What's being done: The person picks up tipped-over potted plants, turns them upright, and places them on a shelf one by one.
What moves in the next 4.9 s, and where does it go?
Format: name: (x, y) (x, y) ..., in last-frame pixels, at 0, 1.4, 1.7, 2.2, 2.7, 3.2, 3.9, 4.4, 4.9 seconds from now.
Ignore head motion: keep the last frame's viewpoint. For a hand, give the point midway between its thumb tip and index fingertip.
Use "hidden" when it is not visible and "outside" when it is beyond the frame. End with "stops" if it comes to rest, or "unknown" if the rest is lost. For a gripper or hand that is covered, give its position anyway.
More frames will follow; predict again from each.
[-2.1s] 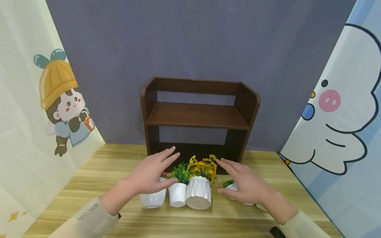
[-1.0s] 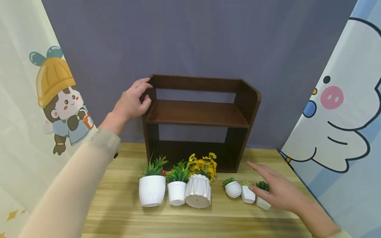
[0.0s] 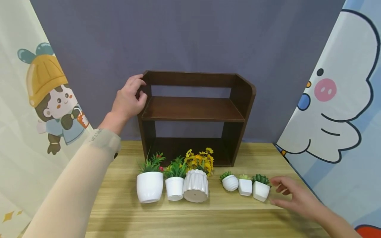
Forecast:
dark green succulent in square white pot: (261, 188) (262, 184) (261, 184) (262, 184) (262, 184) (263, 183) (265, 182) stops
right hand: (273, 194) (268, 189) (271, 185) (271, 186) (268, 185) (269, 184) (270, 184) stops

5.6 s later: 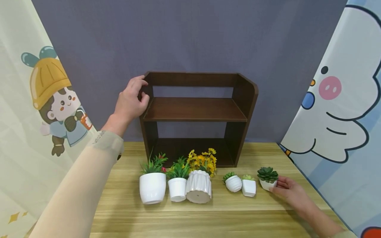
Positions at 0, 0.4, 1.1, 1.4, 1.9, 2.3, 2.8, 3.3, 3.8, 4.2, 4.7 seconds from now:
dark green succulent in square white pot: (268, 179) (268, 178) (270, 178) (270, 179) (270, 179) (269, 179) (269, 176) (262, 169) (249, 161) (233, 154) (219, 150)
right hand: (277, 183) (276, 182) (275, 184) (275, 184) (275, 184) (275, 183) (275, 180) (269, 172) (258, 164) (242, 158) (226, 154)

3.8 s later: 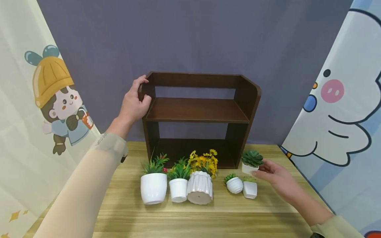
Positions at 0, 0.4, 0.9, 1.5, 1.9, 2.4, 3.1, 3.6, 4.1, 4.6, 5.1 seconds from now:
dark green succulent in square white pot: (251, 163) (235, 156) (220, 152) (205, 143) (197, 133) (189, 120) (178, 104) (174, 100) (170, 100) (168, 103) (166, 103)
right hand: (260, 166) (244, 159) (228, 155) (212, 147) (201, 139) (194, 124) (184, 106) (178, 103) (176, 101) (174, 105) (172, 105)

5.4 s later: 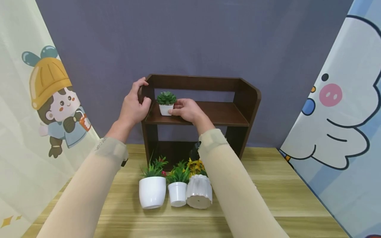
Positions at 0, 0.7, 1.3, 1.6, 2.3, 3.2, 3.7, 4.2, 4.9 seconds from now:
right hand: (171, 107) (171, 107) (170, 108) (170, 108) (171, 109) (208, 134) (233, 165) (251, 181) (259, 193)

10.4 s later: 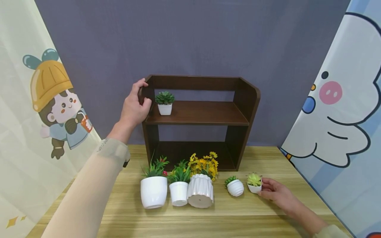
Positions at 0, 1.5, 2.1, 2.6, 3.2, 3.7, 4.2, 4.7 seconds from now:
light green succulent in small white pot: (255, 183) (256, 184) (256, 183) (256, 183) (256, 181) (253, 175) (243, 171) (229, 166)
right hand: (262, 187) (262, 187) (261, 187) (260, 186) (262, 184) (260, 178) (250, 174) (235, 168)

